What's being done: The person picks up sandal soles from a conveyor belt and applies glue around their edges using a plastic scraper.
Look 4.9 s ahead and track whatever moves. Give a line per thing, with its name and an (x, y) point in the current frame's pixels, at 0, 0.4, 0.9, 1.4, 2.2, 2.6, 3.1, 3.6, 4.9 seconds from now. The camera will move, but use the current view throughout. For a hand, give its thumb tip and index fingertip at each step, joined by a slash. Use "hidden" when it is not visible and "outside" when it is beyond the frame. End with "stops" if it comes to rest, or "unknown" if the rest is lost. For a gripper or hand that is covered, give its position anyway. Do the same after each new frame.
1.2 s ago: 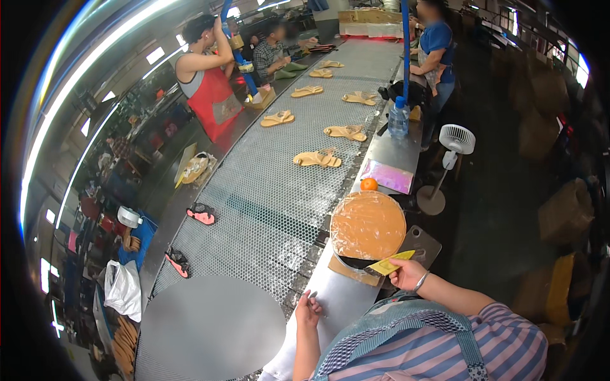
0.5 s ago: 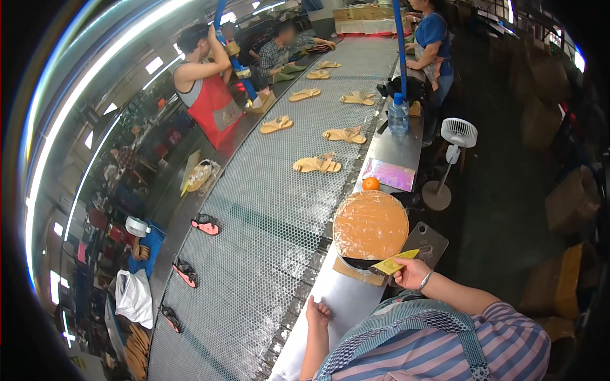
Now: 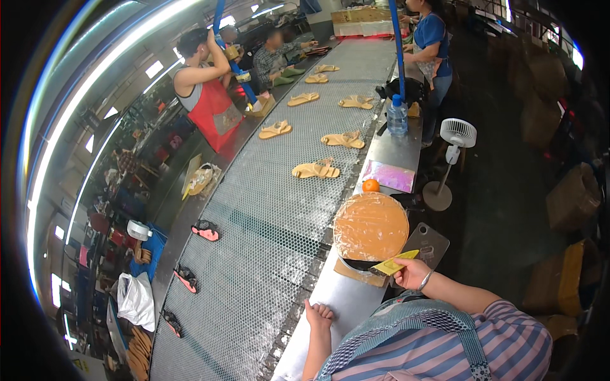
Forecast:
yellow plastic glue scraper: (395, 262) (396, 261) (397, 258) (398, 255) (399, 252) (400, 248) (402, 247) (401, 245) (377, 245)
tan strappy sandal: (315, 170) (315, 170) (315, 170) (315, 170) (315, 170) (315, 170) (315, 170) (315, 170) (299, 193)
left hand: (305, 299)/(314, 313) (306, 296)/(316, 309) (306, 297)/(318, 308) (308, 293)/(317, 307) (309, 291)/(319, 301) (308, 289)/(319, 302) (323, 285)/(328, 291) (330, 293)/(329, 293) (294, 219)/(290, 216)
right hand: (394, 259)/(392, 261) (396, 258)/(393, 260) (397, 256)/(394, 258) (398, 253)/(395, 255) (399, 249)/(396, 251) (400, 246)/(397, 248) (402, 243)/(398, 245) (401, 240)/(397, 242) (376, 247)/(371, 244)

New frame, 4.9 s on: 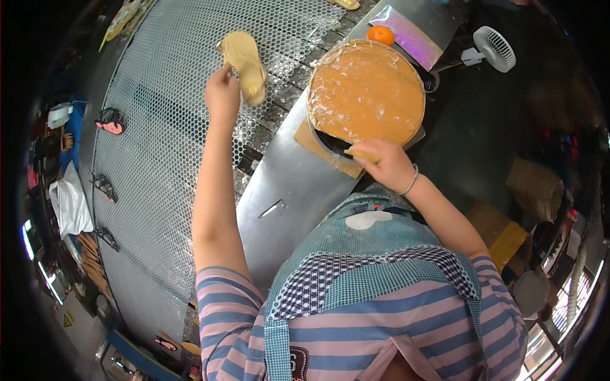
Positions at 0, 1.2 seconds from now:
yellow plastic glue scraper: (363, 155) (375, 201)
tan strappy sandal: (245, 67) (306, 299)
left hand: (233, 74)/(228, 68) (267, 178)/(277, 159)
right hand: (360, 159)/(353, 151) (376, 199)/(363, 185)

